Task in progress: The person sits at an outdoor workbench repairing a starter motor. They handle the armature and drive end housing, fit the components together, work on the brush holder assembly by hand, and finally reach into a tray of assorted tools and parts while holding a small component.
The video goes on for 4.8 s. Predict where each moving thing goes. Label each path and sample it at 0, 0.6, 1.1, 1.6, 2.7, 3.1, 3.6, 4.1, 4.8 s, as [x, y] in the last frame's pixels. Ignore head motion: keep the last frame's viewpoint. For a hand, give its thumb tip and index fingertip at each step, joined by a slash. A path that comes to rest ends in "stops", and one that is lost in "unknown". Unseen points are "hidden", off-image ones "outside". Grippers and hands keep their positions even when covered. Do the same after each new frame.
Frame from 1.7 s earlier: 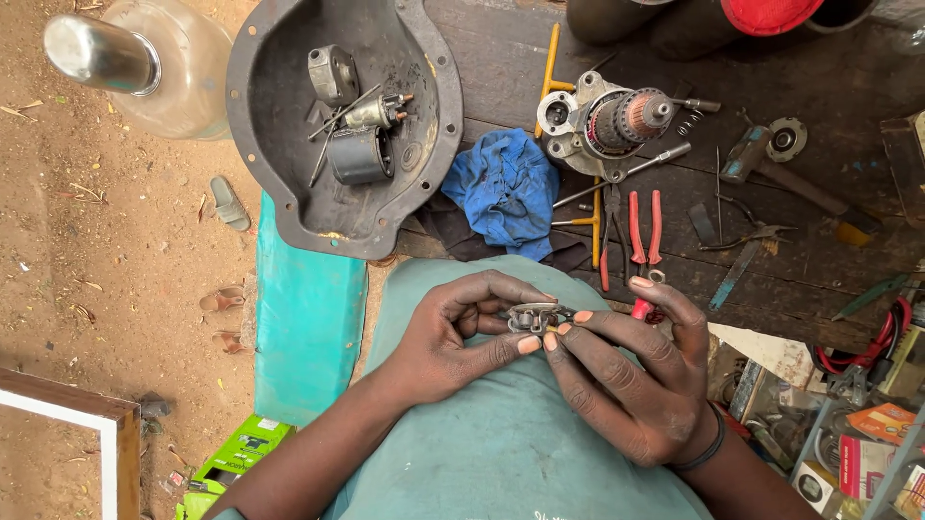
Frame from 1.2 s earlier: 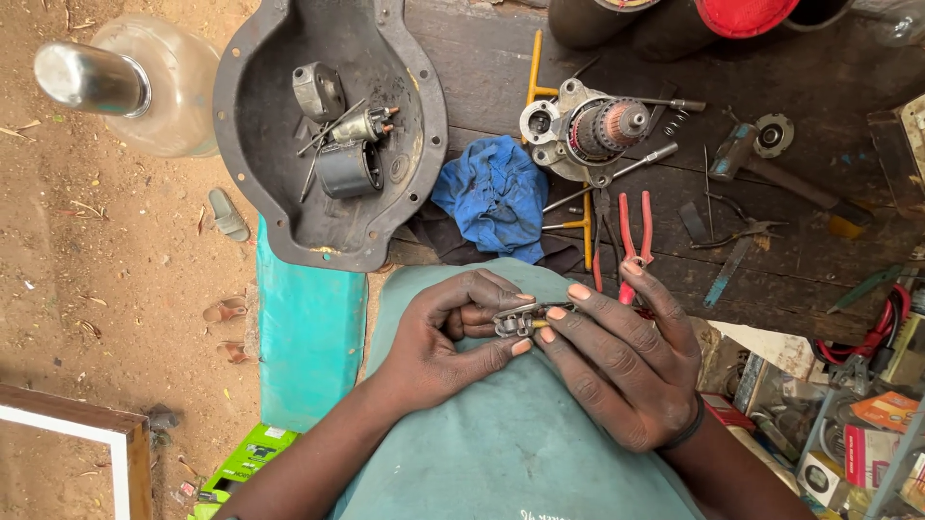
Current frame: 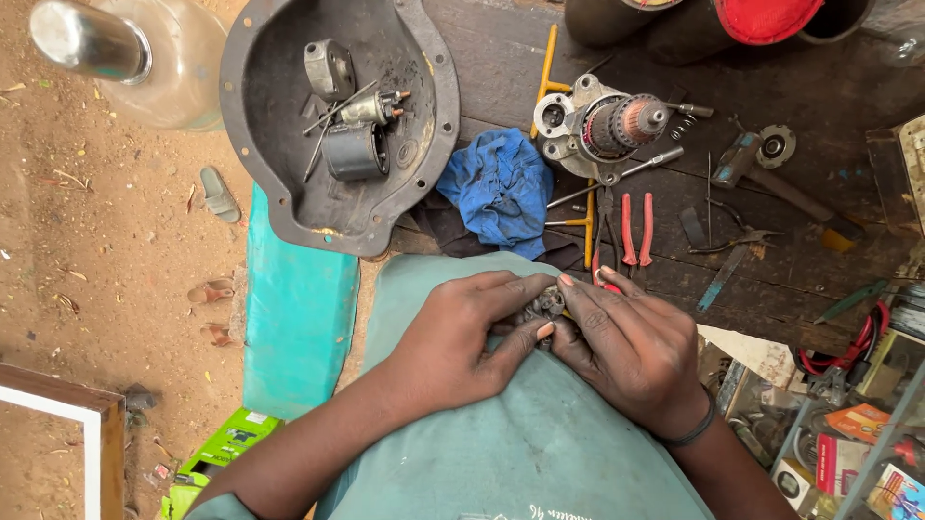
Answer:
brush holder assembly: [546, 306] [571, 342] [571, 344] [574, 336] [655, 241] [640, 244] [646, 236] [638, 241] [634, 238]
starter motor armature: [629, 123] [629, 123] [629, 123] [629, 123] [636, 93] [635, 91] [645, 87] [602, 58] [565, 114]
left hand: [543, 335]/[555, 280] [557, 363]/[561, 328] [559, 370]/[570, 320] [570, 358]/[573, 313] [623, 125]/[626, 54] [616, 128]/[617, 56] [626, 127]/[623, 52] [590, 60]/[571, 36] [513, 93]/[547, 93]
right hand: [553, 318]/[564, 278] [563, 352]/[582, 316] [577, 344]/[591, 318] [575, 348]/[589, 316] [663, 234]/[669, 240] [647, 234]/[656, 236] [655, 232]/[660, 237] [647, 234]/[654, 238] [642, 231]/[650, 235]

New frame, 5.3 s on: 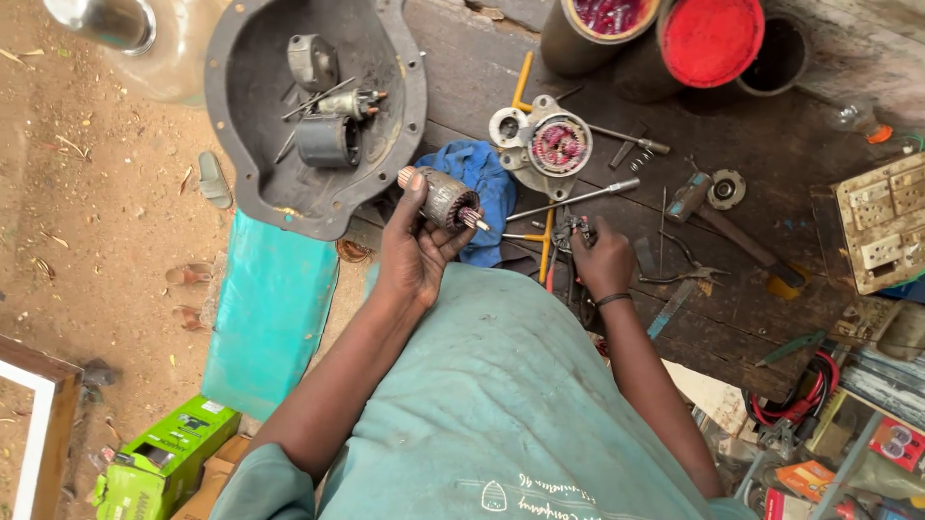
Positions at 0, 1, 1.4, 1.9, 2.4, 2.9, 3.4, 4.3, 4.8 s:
brush holder assembly: [575, 234] [579, 289] [583, 291] [579, 293] [569, 302] [551, 317] [545, 322] [554, 328] [494, 386]
starter motor armature: [445, 201] [481, 207] [486, 200] [490, 200] [489, 197] [485, 198] [493, 195] [494, 172] [494, 172]
left hand: [412, 181]/[444, 185] [476, 185]/[487, 201] [489, 178]/[484, 203] [492, 179]/[482, 214] [493, 176]/[483, 210] [489, 181]/[469, 212] [493, 177]/[471, 190] [519, 254]/[510, 256] [494, 402]/[507, 368]
right hand: [574, 234]/[590, 230] [592, 288]/[599, 300] [592, 290]/[600, 300] [588, 290]/[598, 303] [577, 300]/[586, 309] [561, 317]/[573, 323] [556, 321]/[566, 326] [566, 326]/[576, 331] [509, 393]/[521, 377]

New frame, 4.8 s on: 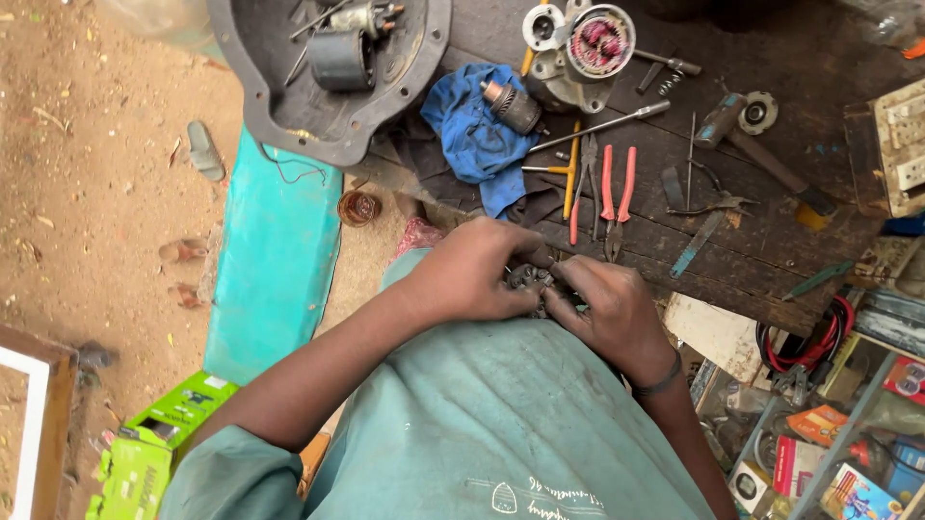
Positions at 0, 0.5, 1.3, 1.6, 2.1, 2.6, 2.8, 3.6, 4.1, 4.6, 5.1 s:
brush holder assembly: [530, 285] [519, 309] [508, 279] [449, 295] [350, 336] [335, 316] [349, 308] [348, 286] [325, 261] [343, 267] [352, 276]
wooden tool drawer: hidden hidden hidden hidden hidden [516, 257] [514, 269] [503, 269] [503, 269] [489, 259] [486, 255]
left hand: [533, 296]/[544, 263] [512, 302]/[508, 278] [495, 282]/[480, 268] [435, 297]/[422, 280] [331, 351]/[334, 320] [319, 312]/[302, 305] [332, 298]/[320, 286] [331, 280]/[320, 272] [306, 253]/[299, 241] [324, 259]/[315, 249] [333, 270]/[320, 268]
right hand: [545, 294]/[558, 276] [531, 311]/[538, 286] [562, 264]/[548, 243] [521, 273]/[509, 262] [545, 247]/[532, 240] [527, 306]/[509, 297] [518, 325]/[501, 316] [484, 301]/[493, 298] [468, 310]/[470, 302] [488, 310]/[485, 306] [487, 319]/[483, 315]

